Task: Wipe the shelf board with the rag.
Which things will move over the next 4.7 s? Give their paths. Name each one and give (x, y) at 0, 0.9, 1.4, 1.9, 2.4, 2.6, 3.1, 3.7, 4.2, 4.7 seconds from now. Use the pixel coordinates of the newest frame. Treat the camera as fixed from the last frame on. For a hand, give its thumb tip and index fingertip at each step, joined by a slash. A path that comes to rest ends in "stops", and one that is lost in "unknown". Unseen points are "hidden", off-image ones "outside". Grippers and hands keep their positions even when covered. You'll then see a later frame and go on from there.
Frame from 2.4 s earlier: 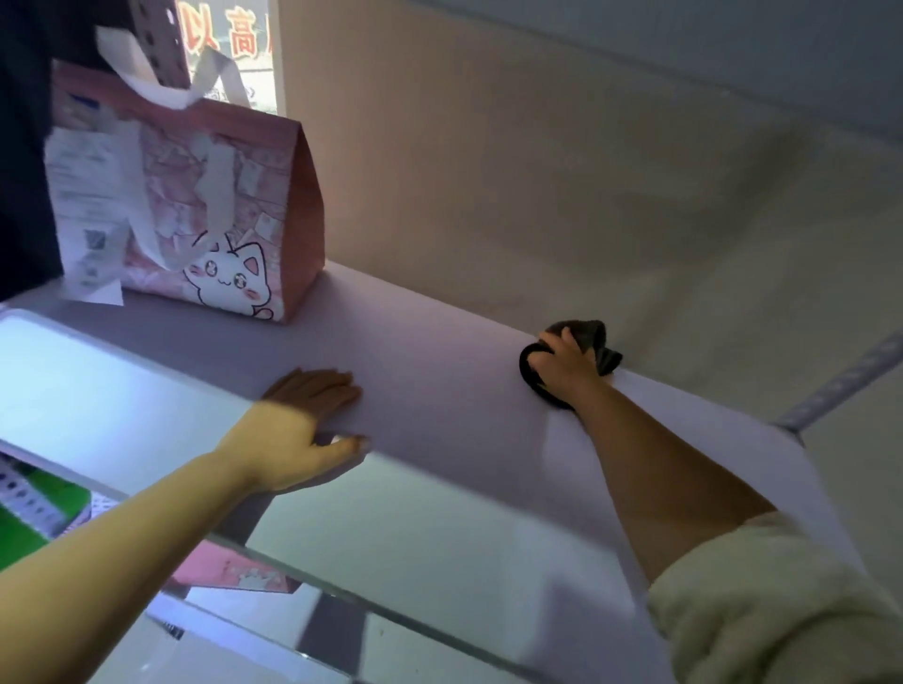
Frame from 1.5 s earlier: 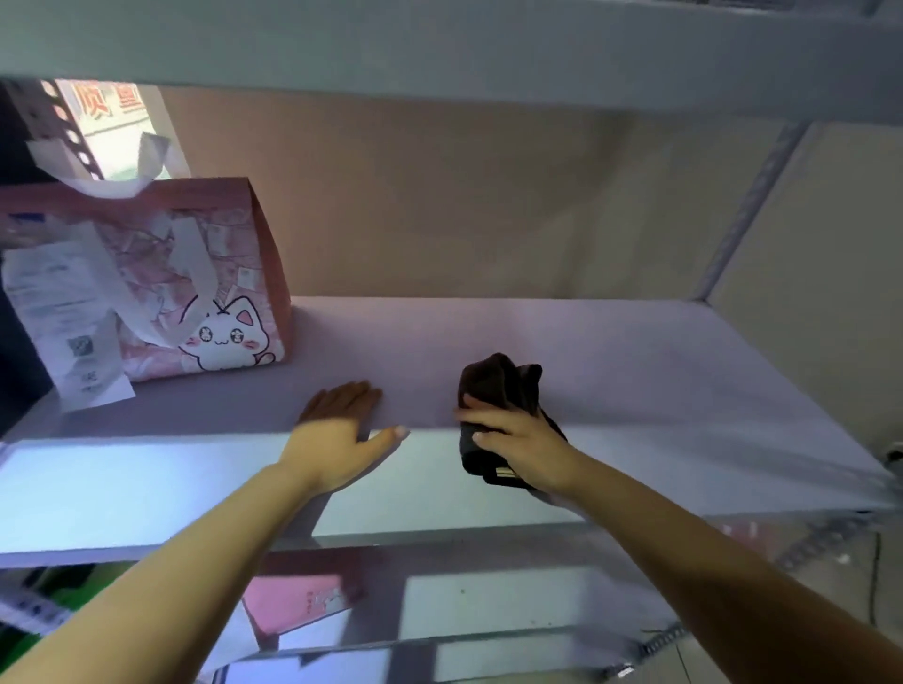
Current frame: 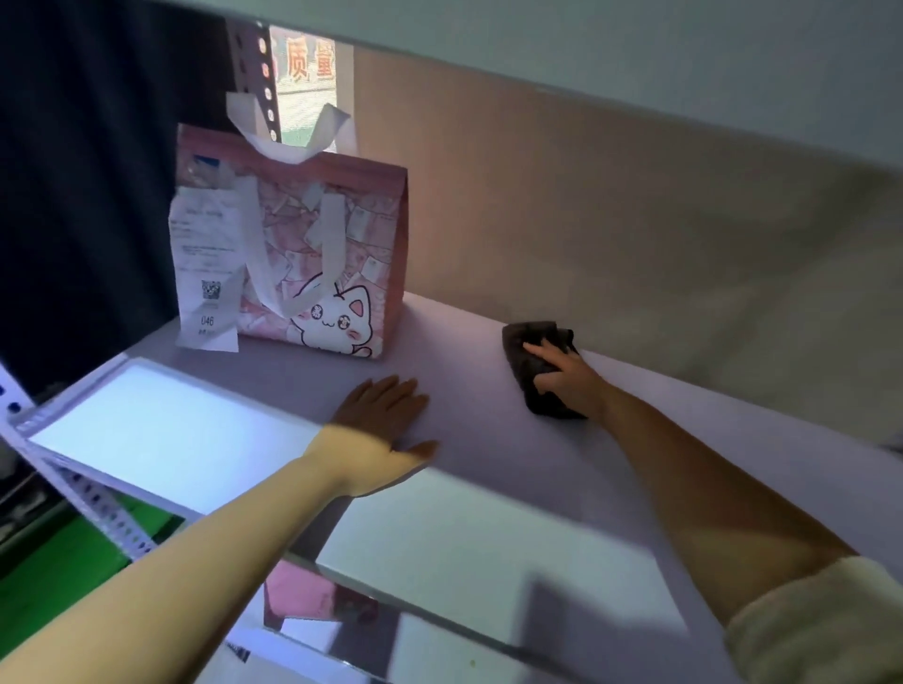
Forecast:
dark grey rag: (540, 364) (468, 468) (518, 488) (407, 468) (405, 474) (405, 474) (405, 474) (405, 474) (367, 465) (366, 379)
pink cat bag with blue tag: (293, 247) (293, 247) (293, 247) (293, 247) (306, 254) (365, 250) (581, 330) (606, 338) stops
left hand: (432, 445)/(417, 409) (383, 450)/(392, 427) (282, 450)/(313, 421) (206, 352)/(203, 284) (206, 303)/(216, 262) (262, 298)/(266, 257) (463, 367)/(479, 335) (416, 370)/(423, 332) (241, 388)/(256, 372) (231, 394)/(236, 380)
right hand: (536, 389)/(518, 348) (382, 512)/(427, 440) (434, 500)/(479, 447) (353, 380)/(389, 356) (337, 326)/(370, 292) (407, 325)/(435, 285) (627, 421)/(639, 376) (535, 459)/(545, 422) (273, 483)/(344, 405) (315, 381)/(337, 332)

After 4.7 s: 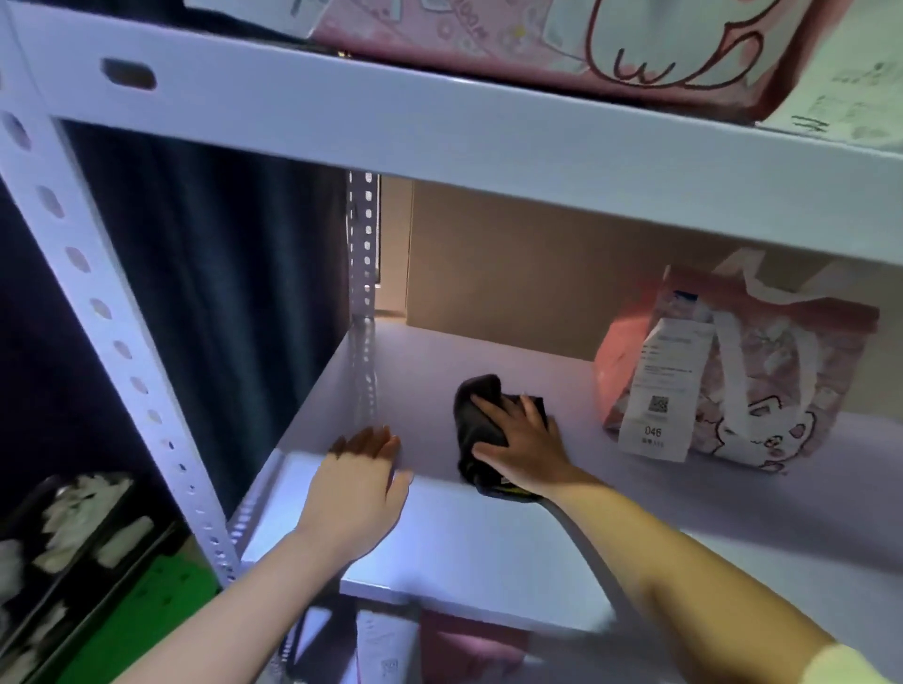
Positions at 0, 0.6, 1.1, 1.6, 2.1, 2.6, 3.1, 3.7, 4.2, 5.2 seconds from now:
dark grey rag: (491, 434) (436, 362) (372, 379) (484, 459) (507, 515) (545, 540) (779, 589) outside outside (782, 606)
left hand: (403, 473)/(391, 458) (361, 493)/(345, 470) (364, 485)/(329, 437) (361, 499)/(337, 494) (365, 529)/(338, 503) (390, 542)/(357, 522) (700, 643)/(613, 548) outside/(813, 592) outside/(835, 617) outside/(750, 563)
right hand: (475, 447)/(471, 395) (403, 363)/(404, 334) (358, 388)/(330, 362) (481, 477)/(448, 440) (434, 573)/(475, 484) (536, 645)/(537, 531) outside/(827, 594) outside outside outside/(867, 551)

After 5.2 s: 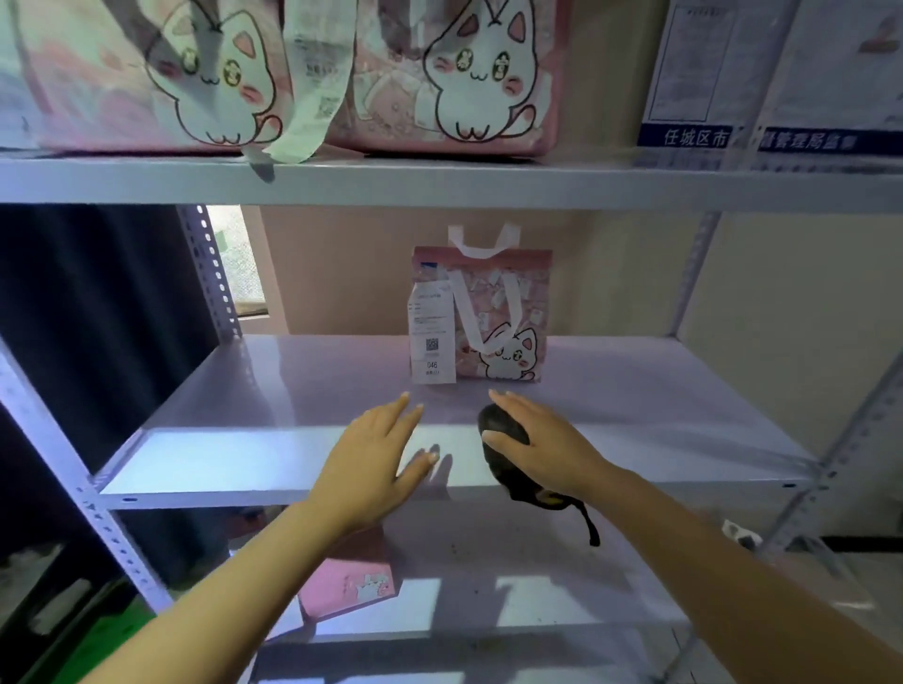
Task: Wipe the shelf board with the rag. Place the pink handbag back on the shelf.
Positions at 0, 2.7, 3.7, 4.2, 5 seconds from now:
dark grey rag: (522, 463) (533, 447) stops
pink cat bag with red tag: (444, 76) hidden (330, 350) (319, 359) (315, 360)
pink cat bag with barcode receipt: (148, 76) (148, 76) (148, 76) (148, 76) (153, 21)

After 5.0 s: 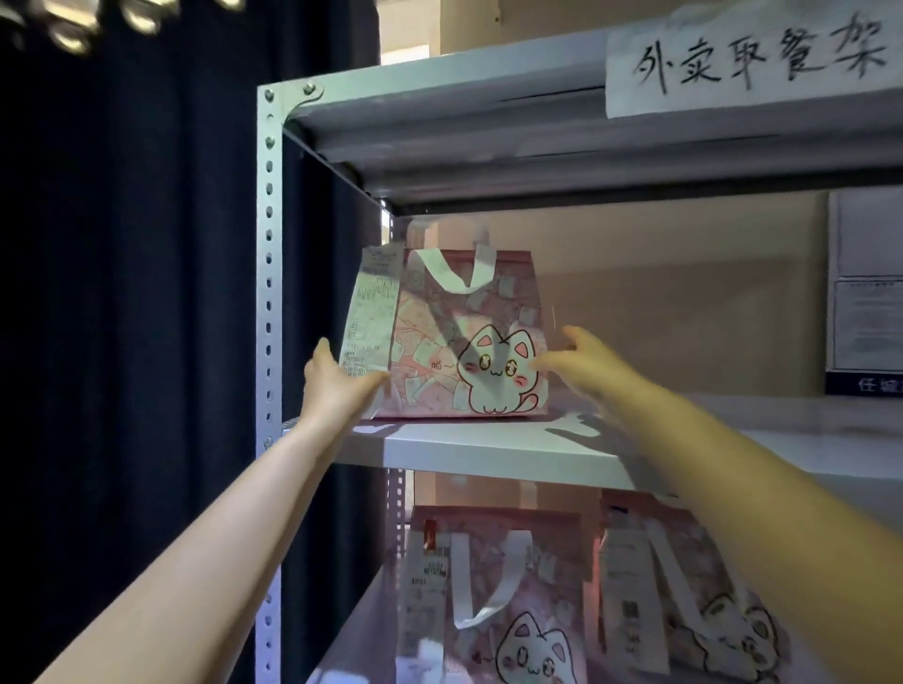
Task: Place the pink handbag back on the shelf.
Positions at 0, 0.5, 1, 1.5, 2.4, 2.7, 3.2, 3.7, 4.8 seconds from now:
pink cat bag with barcode receipt: (454, 336) (494, 326) (604, 314) (699, 512) outside outside (555, 667) (549, 671) outside
left hand: (392, 370)/(327, 338) (437, 377)/(396, 344) (506, 414)/(438, 344) outside/(388, 579) outside outside outside/(455, 673) outside/(447, 665) outside/(817, 676)
right hand: (528, 360)/(560, 323) (572, 380)/(579, 345) (765, 437)/(748, 359) outside outside outside outside outside/(628, 683) outside

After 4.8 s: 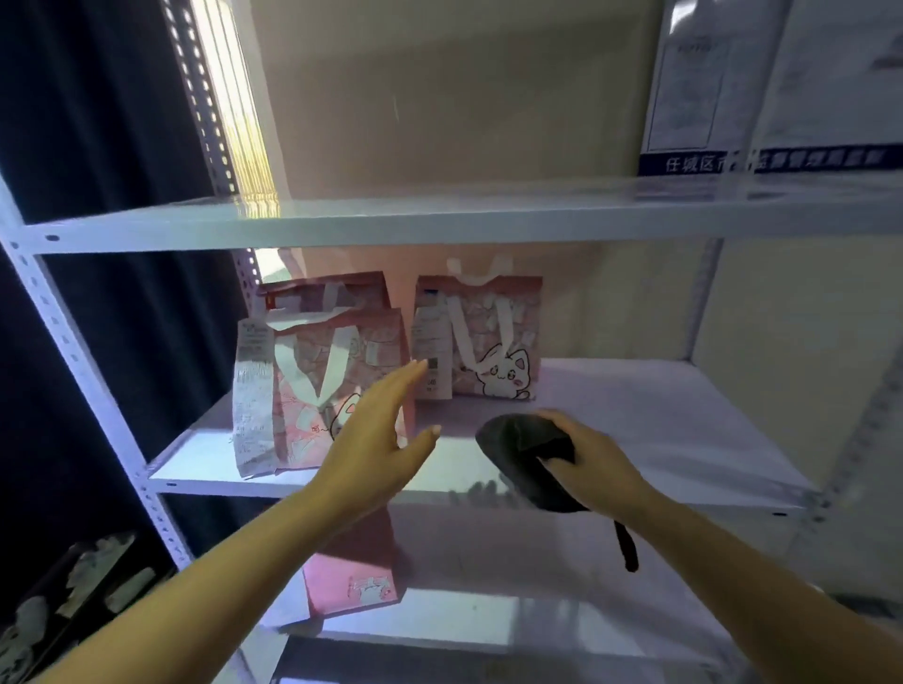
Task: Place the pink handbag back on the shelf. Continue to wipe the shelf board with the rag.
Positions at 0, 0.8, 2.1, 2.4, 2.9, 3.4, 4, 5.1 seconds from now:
dark grey rag: (533, 458) (846, 116) (760, 179) (766, 165) (718, 173) (687, 171) (675, 177) (583, 177)
left hand: (440, 421)/(427, 353) (589, 140)/(580, 89) (650, 177)/(586, 150) (632, 186)/(598, 142) (627, 195)/(599, 161) (626, 182)/(581, 158) (533, 176)/(501, 148) (502, 184)/(470, 172)
right hand: (547, 453)/(521, 415) (823, 97)/(854, 35) (726, 159)/(726, 175) (740, 176)/(707, 162) (687, 191)/(663, 162) (656, 178)/(640, 167) (642, 179)/(628, 158) (571, 186)/(533, 171)

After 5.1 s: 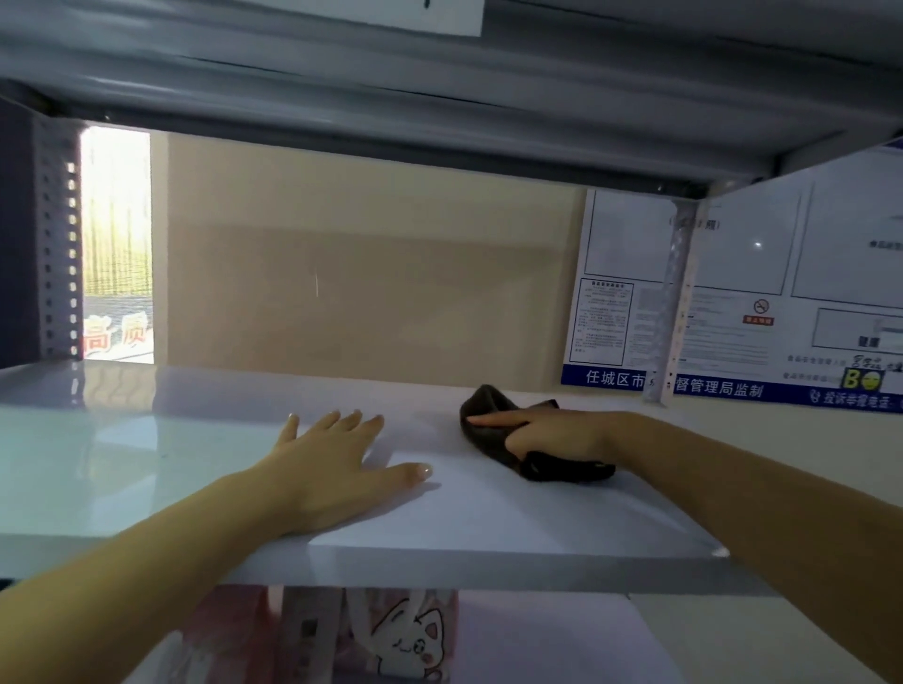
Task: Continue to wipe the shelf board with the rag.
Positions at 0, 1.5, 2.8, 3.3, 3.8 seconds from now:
dark grey rag: (522, 434) (609, 486) (458, 416) (424, 421) (377, 416)
left hand: (425, 468)/(387, 410) (523, 486)/(471, 418) (308, 467)/(308, 450) unknown
right hand: (509, 449)/(464, 416) (609, 515)/(561, 455) (423, 418)/(412, 392) (404, 443)/(376, 407) (336, 425)/(331, 402)

